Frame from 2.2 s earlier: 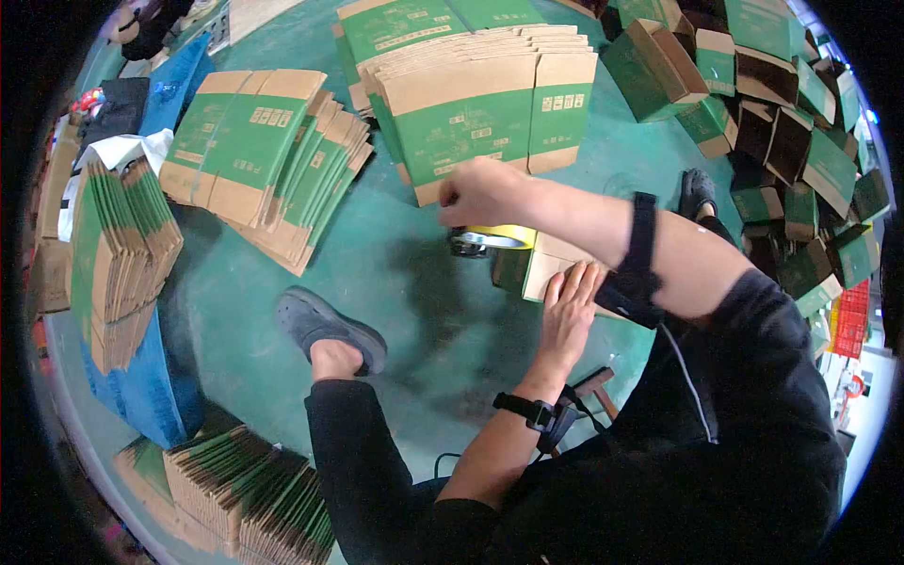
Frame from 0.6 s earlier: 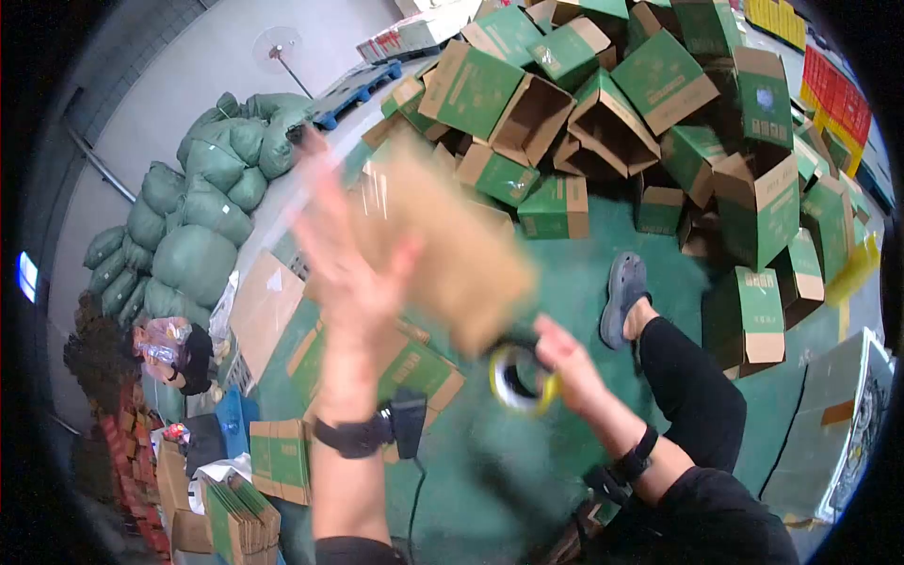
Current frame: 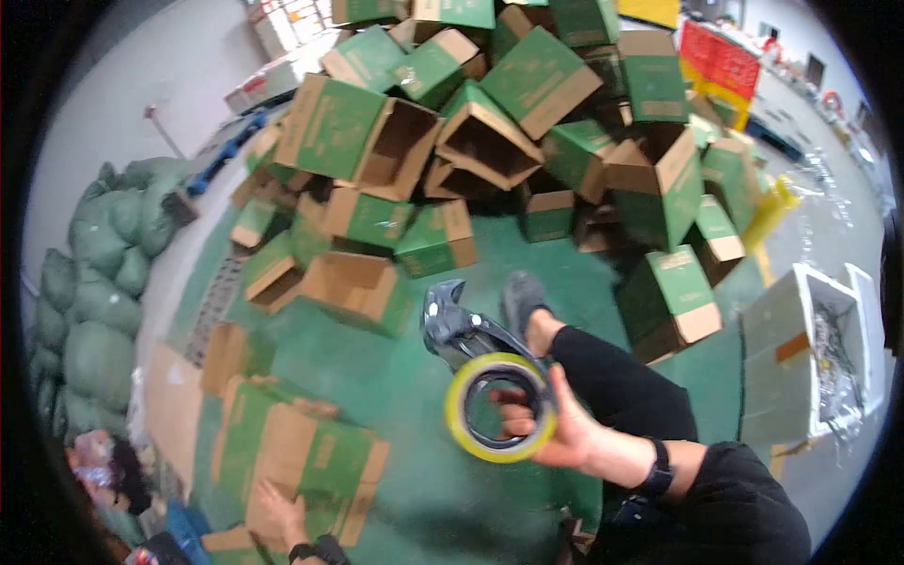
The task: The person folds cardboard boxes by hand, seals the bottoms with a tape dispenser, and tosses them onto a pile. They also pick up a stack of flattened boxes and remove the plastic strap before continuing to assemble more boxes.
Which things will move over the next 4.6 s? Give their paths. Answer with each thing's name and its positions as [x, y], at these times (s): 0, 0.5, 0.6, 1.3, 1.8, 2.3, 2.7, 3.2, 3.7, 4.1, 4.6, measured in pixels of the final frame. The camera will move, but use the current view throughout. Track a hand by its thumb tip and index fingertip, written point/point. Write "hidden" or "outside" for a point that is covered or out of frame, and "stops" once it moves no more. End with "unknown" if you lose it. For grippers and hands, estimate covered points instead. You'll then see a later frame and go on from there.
tape dispenser with yellow tape roll: [484, 374] [440, 443] [424, 473] [449, 503] [384, 510] outside [348, 510] [388, 527] [411, 542] [400, 555] [409, 540]
green and brown cardboard box: [311, 477] [395, 514] [431, 538] [451, 551] [435, 557] outside [441, 559] [447, 553] [449, 531] stops
left hand: [302, 502]/[260, 479] [376, 561]/[368, 554] outside outside outside outside [472, 563]/[424, 557] outside outside outside outside
right hand: [554, 368]/[498, 393] [460, 509]/[454, 496] [462, 530]/[465, 510] [481, 551]/[485, 517] [423, 550]/[422, 527] outside [383, 549]/[381, 532] [430, 551]/[397, 543] [427, 557]/[411, 552] outside/[392, 563] [433, 550]/[416, 545]

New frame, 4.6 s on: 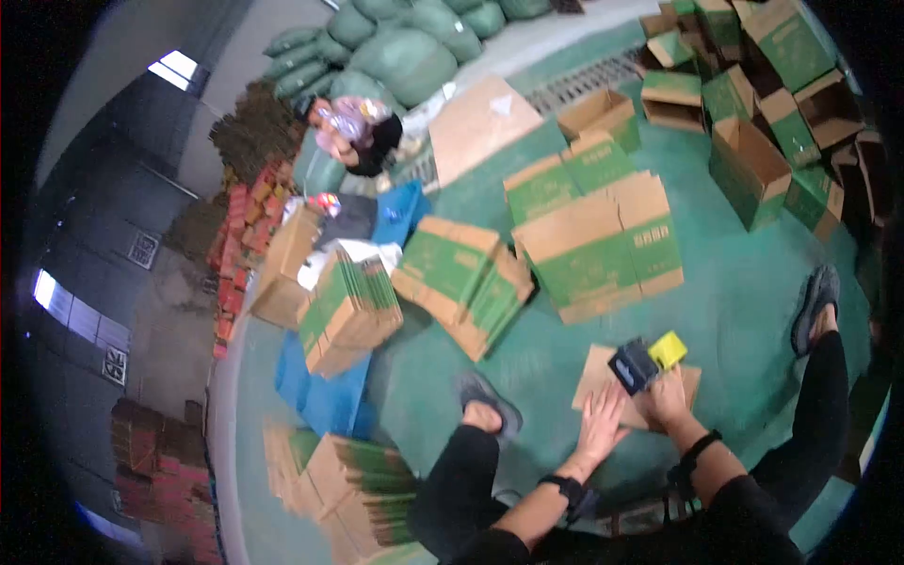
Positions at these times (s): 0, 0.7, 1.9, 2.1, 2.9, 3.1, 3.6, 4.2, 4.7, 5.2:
tape dispenser with yellow tape roll: [644, 362] [646, 361] [543, 360] [549, 369] [713, 413] [749, 427] [699, 447] [840, 356] [801, 315] [788, 308]
green and brown cardboard box: [602, 251] [602, 251] [602, 251] [602, 251] [602, 251] [602, 251] [602, 251] [602, 251] [605, 250] [606, 289]
left hand: [626, 431]/[625, 392] [627, 428]/[625, 388] [621, 425]/[618, 387] [616, 417]/[618, 389] [620, 354]/[600, 352] [615, 338]/[597, 355] [646, 317]/[616, 331] [708, 210]/[692, 179] [599, 269]/[585, 228] [602, 312]/[601, 294]
right hand: [647, 388]/[642, 371] [643, 383]/[638, 368] [531, 354]/[532, 334] [523, 354]/[535, 347] [731, 436]/[728, 414] [756, 441]/[751, 425] [691, 406]/[699, 416] [871, 357]/[858, 335] [826, 328]/[810, 324] [794, 342]/[776, 328]

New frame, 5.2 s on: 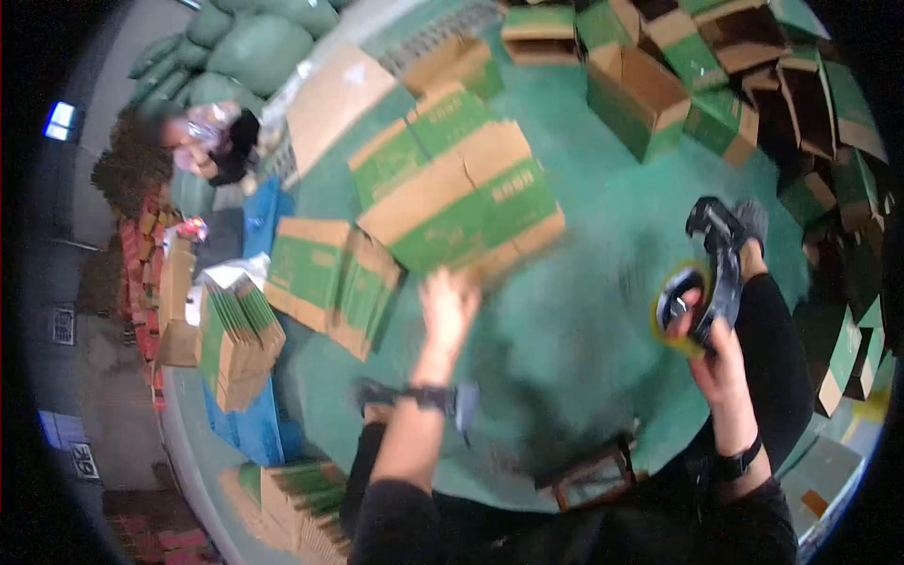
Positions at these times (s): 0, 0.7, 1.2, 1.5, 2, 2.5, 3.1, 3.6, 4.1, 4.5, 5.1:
tape dispenser with yellow tape roll: [703, 280] [614, 321] [620, 292] [554, 301] [534, 286] [581, 309] [565, 331] [643, 271] [463, 306] [416, 354] [607, 379]
green and brown cardboard box: [473, 261] [535, 364] [546, 362] [530, 380] [532, 374] [543, 375] [563, 360] [571, 348] [584, 329] [597, 330] [587, 329]
left hand: [466, 297]/[460, 277] [480, 365]/[462, 357] [489, 371]/[469, 345] [484, 362]/[470, 347] [568, 413]/[562, 358] [491, 374]/[470, 352] [526, 382]/[504, 356] [553, 409]/[550, 375] [559, 397]/[548, 362] [549, 394]/[545, 365] [557, 400]/[549, 380]
right hand: [715, 327]/[688, 303] [594, 389]/[618, 351] [608, 358]/[625, 335] [559, 360]/[573, 335] [551, 345]/[558, 325] [571, 364]/[576, 338] [566, 358]/[557, 339] [607, 307]/[616, 290] [496, 339]/[481, 291] [392, 356]/[405, 327] [632, 393]/[617, 366]

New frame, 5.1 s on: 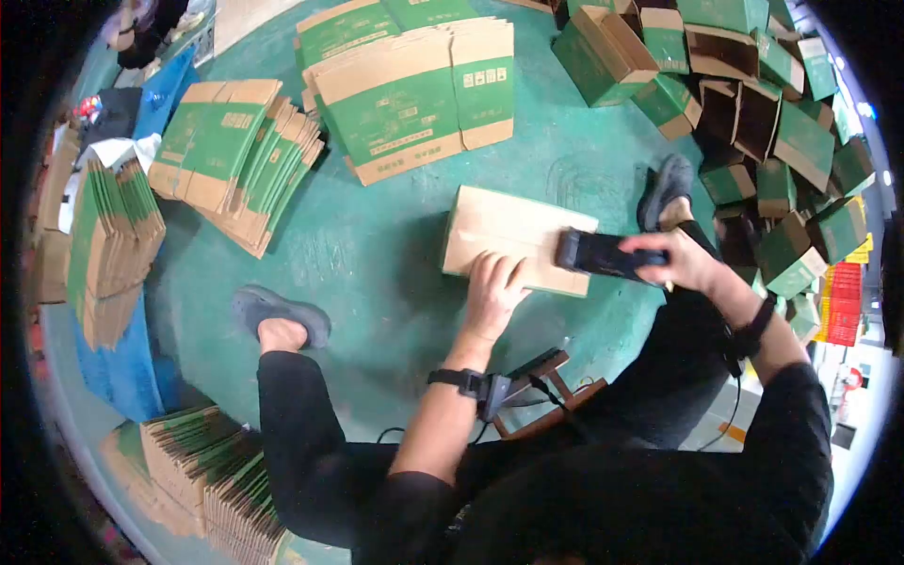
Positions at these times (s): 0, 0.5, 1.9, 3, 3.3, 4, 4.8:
tape dispenser with yellow tape roll: [607, 256] [638, 266] [660, 157] [585, 191] [580, 141] [527, 162] [512, 232]
green and brown cardboard box: [518, 240] [464, 260] hidden [730, 219] stops
green and brown cardboard box: [417, 102] [417, 102] [419, 98] [462, 260] [486, 259] [461, 272] [498, 250]
left hand: [529, 291]/[527, 264] [507, 202]/[470, 173] [428, 93]/[425, 47] [422, 227]/[387, 223] [464, 252]/[440, 231] [548, 293]/[502, 242] [472, 207]/[438, 182]
right hand: [636, 269]/[619, 242] [646, 274]/[635, 262] [692, 178]/[668, 173] [579, 256]/[591, 231] [569, 208]/[584, 192] [552, 198]/[555, 187] [518, 227]/[510, 209]

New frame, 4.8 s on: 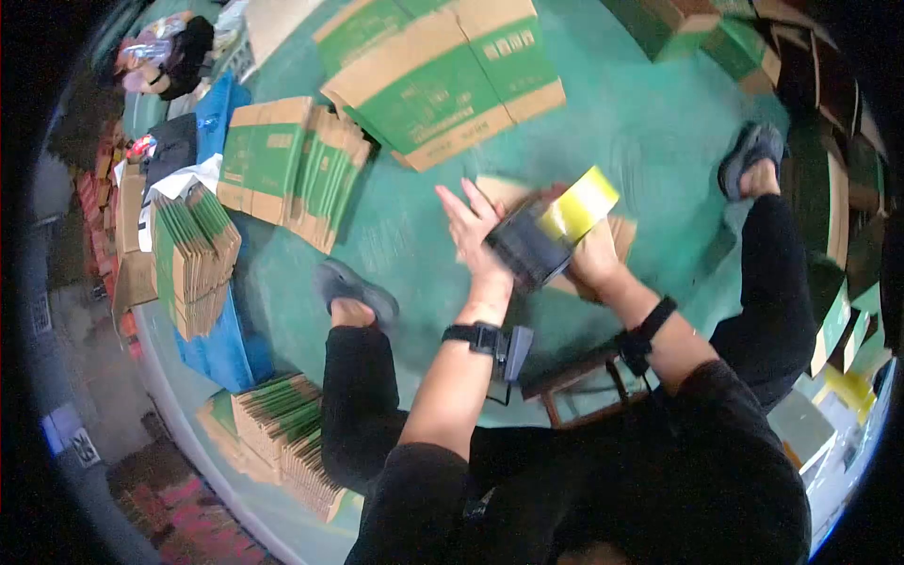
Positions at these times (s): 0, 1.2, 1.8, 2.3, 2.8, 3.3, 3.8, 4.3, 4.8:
tape dispenser with yellow tape roll: [551, 230] [497, 223] [705, 285] [756, 272] [834, 216] [755, 160] [618, 206] [603, 195] [525, 200]
green and brown cardboard box: [554, 237] [548, 243] [584, 246] [746, 152] hidden hidden hidden hidden hidden
green and brown cardboard box: [446, 85] [446, 85] [446, 85] [446, 85] [446, 85] [448, 76] [514, 266] [514, 260] [510, 284]
left hand: [500, 209]/[461, 188] [549, 289]/[547, 250] [543, 181]/[499, 165] [723, 78]/[681, 27] [546, 39]/outside [472, 105]/[455, 66] [523, 274]/[516, 260] [431, 281]/[406, 264] [509, 273]/[469, 236]
right hand: [557, 224]/[549, 205] [482, 210]/[492, 195] [715, 303]/[707, 282] [762, 232]/[755, 234] [863, 259]/[840, 215] [788, 203]/[754, 177] [618, 300]/[637, 254] [613, 264]/[630, 232] [556, 250]/[565, 231]

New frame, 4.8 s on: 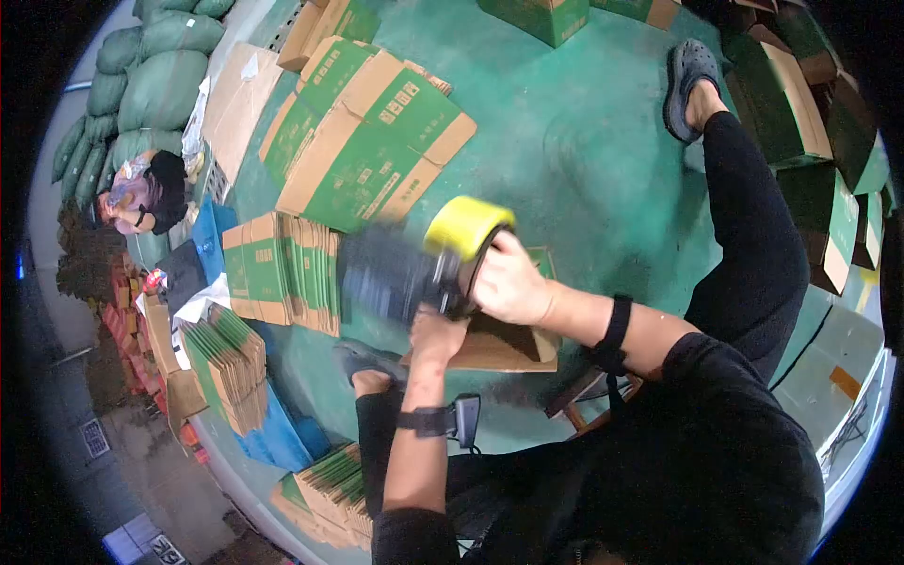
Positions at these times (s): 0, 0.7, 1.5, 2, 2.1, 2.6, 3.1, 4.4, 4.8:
tape dispenser with yellow tape roll: [424, 264] [471, 274] [469, 255] [343, 274] [329, 297] [383, 324] [550, 306] [807, 102] [611, 120]
green and brown cardboard box: [492, 318] [488, 317] [491, 277] [502, 271] [500, 271] [510, 286] [500, 283] hidden hidden
left hand: [464, 317]/[423, 296] [437, 345]/[413, 332] [492, 346]/[468, 311] [495, 337]/[464, 307] [495, 339]/[462, 308] [490, 340]/[472, 314] [474, 323]/[440, 310] [391, 98]/[345, 63] [362, 173]/[327, 141]
right hand: [471, 294]/[467, 277] [494, 300]/[478, 285] [489, 283]/[486, 269] [371, 295]/[345, 253] [345, 313]/[327, 275] [353, 321]/[363, 305] [598, 325]/[576, 300] unknown

